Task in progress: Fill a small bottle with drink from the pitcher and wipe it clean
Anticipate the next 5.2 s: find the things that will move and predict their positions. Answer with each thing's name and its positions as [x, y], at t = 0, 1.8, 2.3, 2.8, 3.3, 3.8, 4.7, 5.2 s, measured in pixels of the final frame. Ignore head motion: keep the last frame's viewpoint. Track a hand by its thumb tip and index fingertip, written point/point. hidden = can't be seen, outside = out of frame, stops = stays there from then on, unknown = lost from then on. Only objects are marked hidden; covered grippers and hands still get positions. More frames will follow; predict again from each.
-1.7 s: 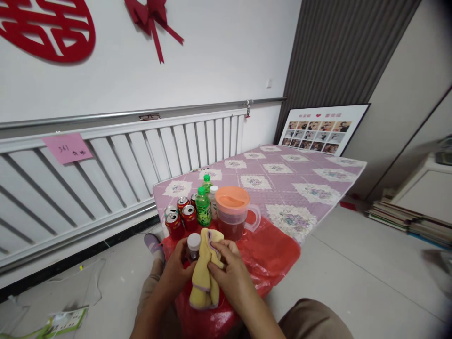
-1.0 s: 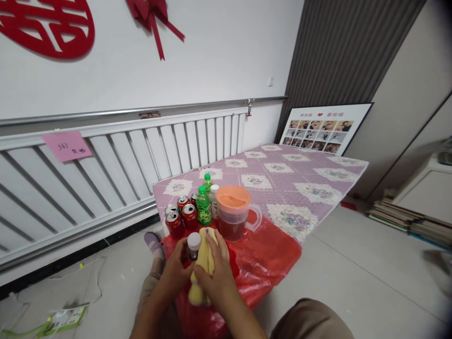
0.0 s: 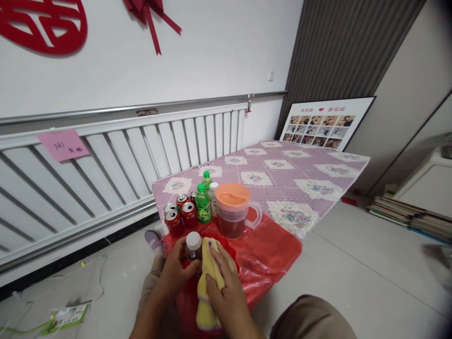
yellow cloth with purple trim: [208, 282] [212, 278] [209, 269] [213, 283] [213, 266] [220, 280] [213, 282] [213, 286]
right hand: [212, 272]/[209, 246] [213, 259]/[211, 240] [211, 258]/[209, 235] [214, 262]/[212, 241] [211, 253]/[203, 225] [214, 255]/[203, 239] [214, 259]/[210, 237] [213, 263]/[211, 241]

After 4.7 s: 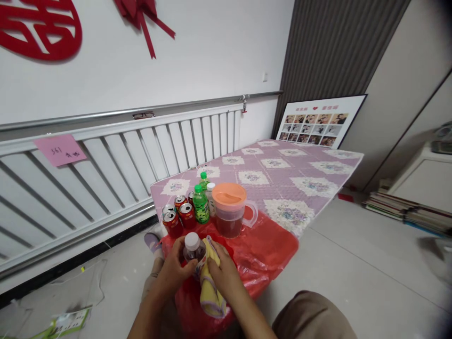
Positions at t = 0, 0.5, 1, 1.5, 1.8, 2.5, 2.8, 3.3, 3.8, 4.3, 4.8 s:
yellow cloth with purple trim: [210, 280] [211, 284] [209, 274] [214, 262] [211, 268] [213, 262] [218, 278] [210, 270] [209, 280] [212, 280] [207, 272]
right hand: [211, 257]/[207, 236] [211, 261]/[209, 240] [213, 267]/[208, 239] [206, 240]/[193, 226] [211, 254]/[199, 231] [205, 241]/[191, 228] [213, 253]/[200, 240] [211, 250]/[202, 228] [210, 264]/[205, 238] [211, 255]/[203, 234] [209, 262]/[200, 238]

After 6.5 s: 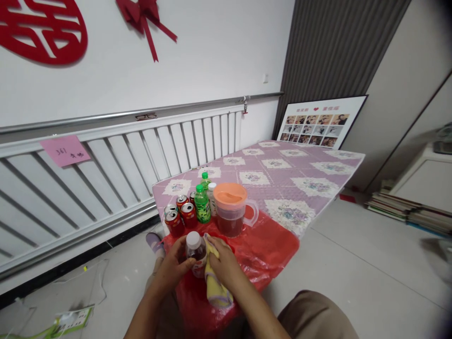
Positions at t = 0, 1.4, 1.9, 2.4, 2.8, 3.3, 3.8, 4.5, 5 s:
yellow cloth with purple trim: [215, 280] [209, 277] [209, 268] [210, 281] [211, 265] [217, 286] [206, 271] [210, 279] [213, 278]
right hand: [213, 253]/[205, 234] [211, 259]/[209, 237] [209, 253]/[202, 230] [214, 270]/[203, 244] [212, 254]/[200, 232] [215, 260]/[206, 240] [211, 253]/[207, 232] [212, 257]/[207, 235] [215, 265]/[213, 239]

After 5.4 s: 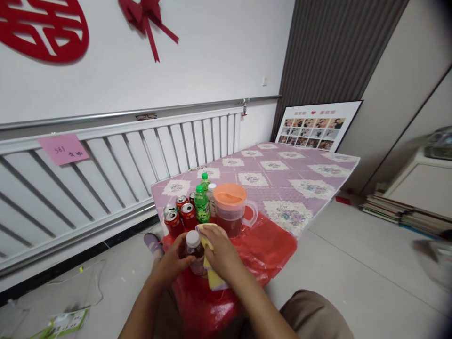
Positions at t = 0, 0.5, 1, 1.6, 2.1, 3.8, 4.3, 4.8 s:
yellow cloth with purple trim: [212, 263] [216, 279] [216, 281] [217, 251] [218, 252] [218, 254] [221, 254] [223, 263]
left hand: [196, 257]/[194, 234] [195, 258]/[194, 234] [196, 258]/[195, 235] [199, 258]/[199, 232] [204, 254]/[184, 234] [206, 259]/[200, 237] unknown
right hand: [209, 246]/[197, 228] [213, 252]/[204, 235] [213, 256]/[205, 238] [212, 239]/[200, 224] [217, 244]/[208, 228] [216, 250]/[211, 228] [220, 250]/[212, 232] [216, 244]/[206, 232]

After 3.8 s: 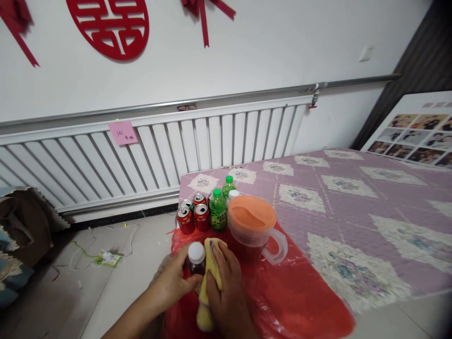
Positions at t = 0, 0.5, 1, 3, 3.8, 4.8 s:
yellow cloth with purple trim: [210, 281] [211, 284] [218, 292] [213, 296] [209, 283] [214, 298]
right hand: [211, 273]/[212, 245] [215, 277]/[208, 252] [217, 264]/[210, 245] [212, 271]/[205, 249] [212, 270]/[208, 245] [213, 268]/[206, 250]

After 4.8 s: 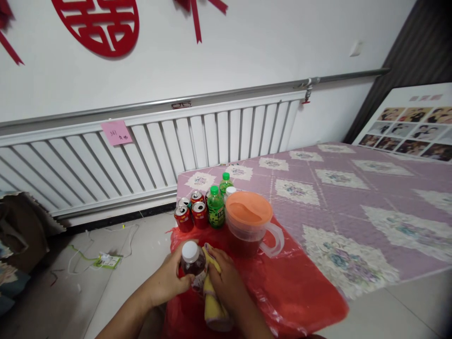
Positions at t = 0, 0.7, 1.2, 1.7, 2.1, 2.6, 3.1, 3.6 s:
yellow cloth with purple trim: [214, 293] [211, 296] [209, 283] [216, 276] [209, 281] [213, 278] [216, 279] [211, 283]
left hand: [189, 277]/[197, 242] [194, 273]/[194, 240] [194, 270]/[189, 243] [196, 277]/[203, 244] [195, 274]/[201, 244] [194, 276]/[201, 243] [202, 267]/[194, 237] [196, 264]/[191, 235]
right hand: [212, 263]/[205, 246] [213, 271]/[206, 250] [212, 275]/[207, 251] [218, 259]/[213, 237] [211, 294]/[199, 273] [216, 264]/[209, 240] [214, 265]/[210, 239] [212, 267]/[206, 242]

